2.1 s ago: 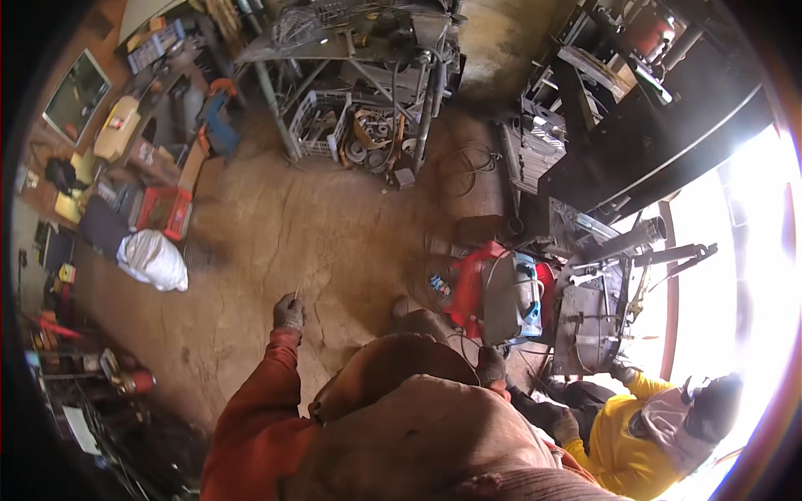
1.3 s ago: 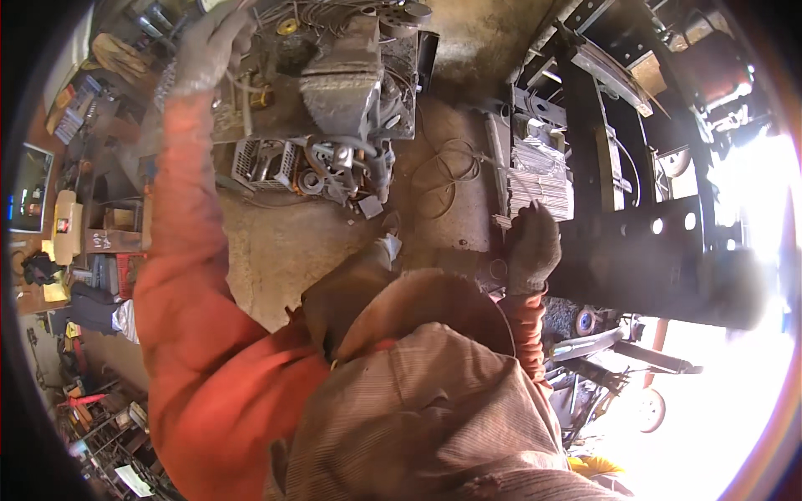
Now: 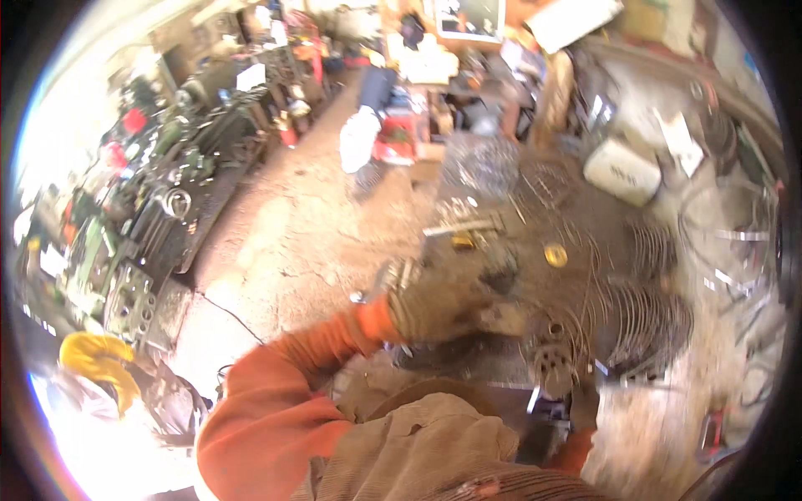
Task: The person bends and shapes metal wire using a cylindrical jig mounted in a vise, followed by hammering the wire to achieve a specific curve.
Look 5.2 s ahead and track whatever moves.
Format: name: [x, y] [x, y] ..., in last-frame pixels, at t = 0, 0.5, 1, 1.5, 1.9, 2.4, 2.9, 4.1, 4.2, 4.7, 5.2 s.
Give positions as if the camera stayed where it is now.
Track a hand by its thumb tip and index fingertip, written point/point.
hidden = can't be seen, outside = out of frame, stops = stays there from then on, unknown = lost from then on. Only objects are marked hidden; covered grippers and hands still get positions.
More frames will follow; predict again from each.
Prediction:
short curved metal wire: [566, 365] [555, 359] [544, 353] [537, 344] [537, 350] [538, 349] [541, 347] [551, 349] [544, 351] [541, 353] [543, 346]
left hand: [476, 329]/[484, 303] [469, 335]/[470, 314] [512, 387]/[507, 388] [528, 391]/[525, 396] [513, 379]/[509, 376] [505, 282]/[494, 270] [503, 288]/[487, 292] [489, 294]/[478, 288] [492, 294]/[479, 289] [488, 296]/[481, 290] [531, 376]/[526, 360]
right hand: [575, 386]/[574, 388] [579, 374]/[578, 365] [571, 354]/[569, 344] [565, 334]/[567, 327] [570, 339]/[572, 331] [568, 337]/[569, 328] [569, 342]/[573, 338] [578, 344]/[578, 333] [574, 347]/[575, 340] [576, 348]/[578, 344] [586, 340]/[586, 335]

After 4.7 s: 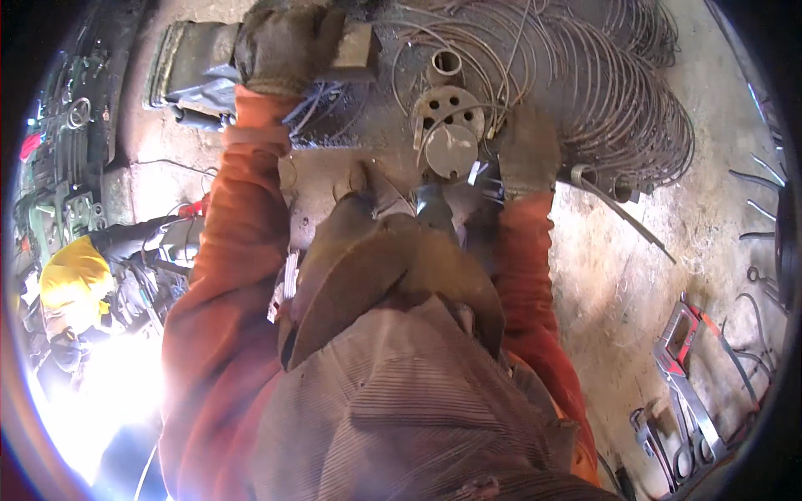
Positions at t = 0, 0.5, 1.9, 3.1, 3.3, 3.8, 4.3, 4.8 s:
short curved metal wire: [456, 111] [460, 103] hidden hidden hidden hidden hidden [465, 3]
left hand: [335, 24]/[329, 19] [414, 142]/[410, 116] [456, 133]/[457, 111] [533, 180]/[519, 152] [544, 165]/[514, 145] [547, 174]/[517, 153] [510, 145]/[514, 131] [512, 27]/[533, 10]
right hand: [511, 115]/[515, 111] [527, 108]/[529, 100] [507, 176]/[516, 164] [470, 210]/[504, 185] [479, 194]/[505, 163] [481, 168]/[501, 154] [496, 147]/[507, 140] [500, 132]/[500, 114]

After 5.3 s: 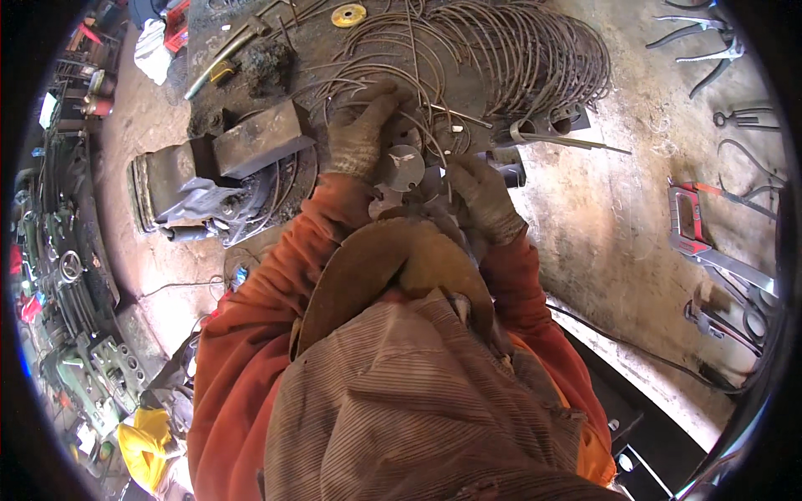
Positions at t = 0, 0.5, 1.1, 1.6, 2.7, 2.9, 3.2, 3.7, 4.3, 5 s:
short curved metal wire: [426, 133] [397, 117] hidden hidden hidden hidden hidden hidden hidden hidden
left hand: [392, 97]/[394, 85] [422, 149]/[422, 129] [434, 185]/[443, 156] [447, 148]/[445, 138] [470, 143]/[469, 143] [464, 146]/[462, 143] [453, 145]/[449, 137] [450, 172]/[460, 146] [453, 168]/[458, 147] [450, 174]/[453, 161]
right hand: [450, 173]/[444, 164] [464, 167]/[464, 156] [457, 143]/[453, 139] [457, 150]/[458, 139] [481, 152]/[486, 142] [479, 155]/[485, 146] [476, 166]/[483, 157] [451, 166]/[458, 162] [439, 176]/[450, 157] [424, 181]/[443, 154]

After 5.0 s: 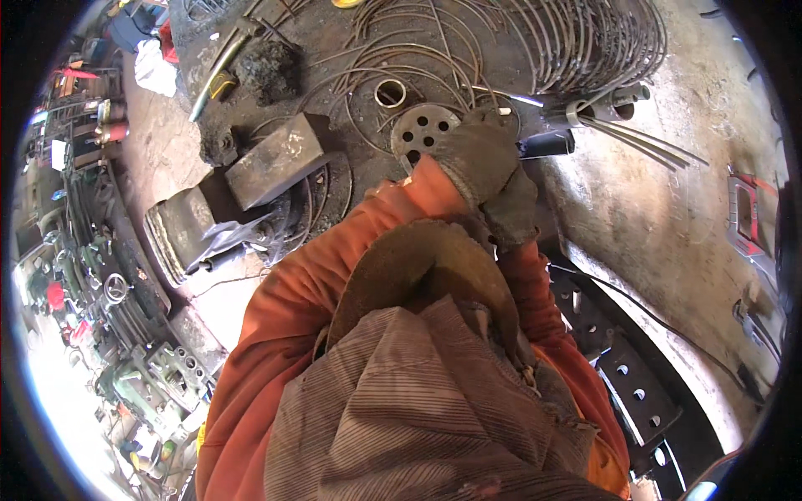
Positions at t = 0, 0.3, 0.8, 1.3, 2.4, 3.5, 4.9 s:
left hand: [499, 162]/[500, 145] [500, 161]/[504, 143] [498, 151]/[496, 134] [499, 151]/[498, 136] [490, 138]/[489, 115] [453, 116]/[472, 96] [406, 159]/[427, 162]
right hand: [470, 173]/[488, 138] [470, 181]/[488, 148] [494, 166]/[497, 151] [481, 170]/[492, 146] [484, 167]/[490, 134] [488, 138]/[489, 123] [459, 142]/[441, 117]

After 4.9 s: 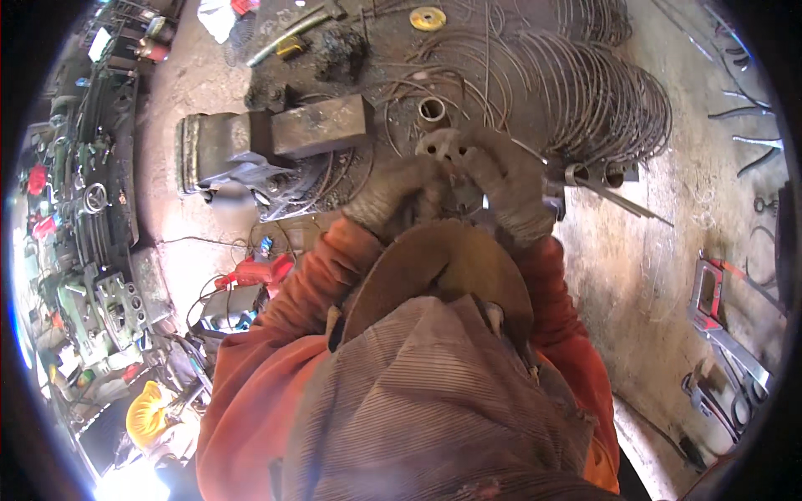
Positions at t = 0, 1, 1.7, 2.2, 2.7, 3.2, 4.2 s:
short curved metal wire: [449, 160] hidden hidden hidden hidden [479, 132] [444, 128]
left hand: [429, 164]/[443, 174] [399, 188]/[405, 180] [492, 198]/[481, 180] [521, 210]/[508, 184] [521, 211]/[518, 183] [480, 121]/[494, 111] [398, 138]/[407, 138]
right hand: [479, 159]/[470, 138] [498, 161]/[498, 156] [491, 185]/[496, 178] [477, 213]/[491, 199] [467, 214]/[488, 203] [510, 149]/[507, 141] [499, 164]/[499, 156]

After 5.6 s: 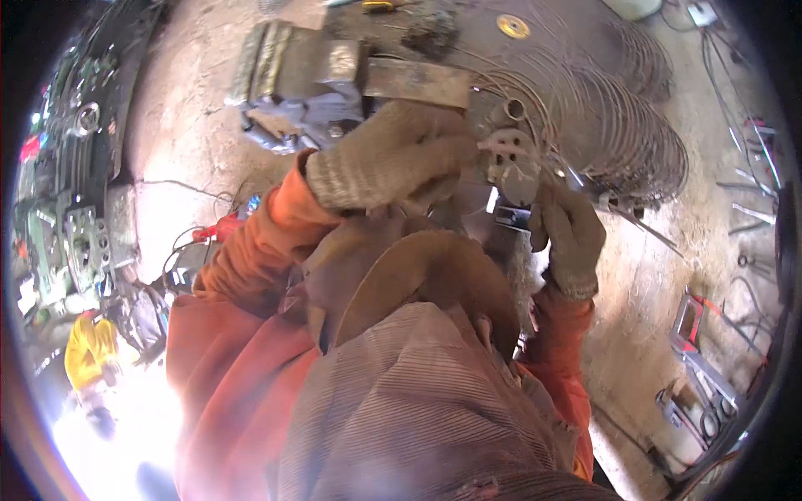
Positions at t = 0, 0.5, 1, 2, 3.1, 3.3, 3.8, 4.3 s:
short curved metal wire: [511, 149] [417, 313] [197, 149] outside outside outside stops
left hand: [467, 165]/[473, 150] [308, 335]/[323, 323] [157, 192]/[174, 181] [223, 9]/[234, 2] outside outside stops
right hand: [550, 198]/[542, 192] [501, 291]/[478, 284] [232, 142]/[254, 151] [231, 29]/[239, 28] outside outside outside outside

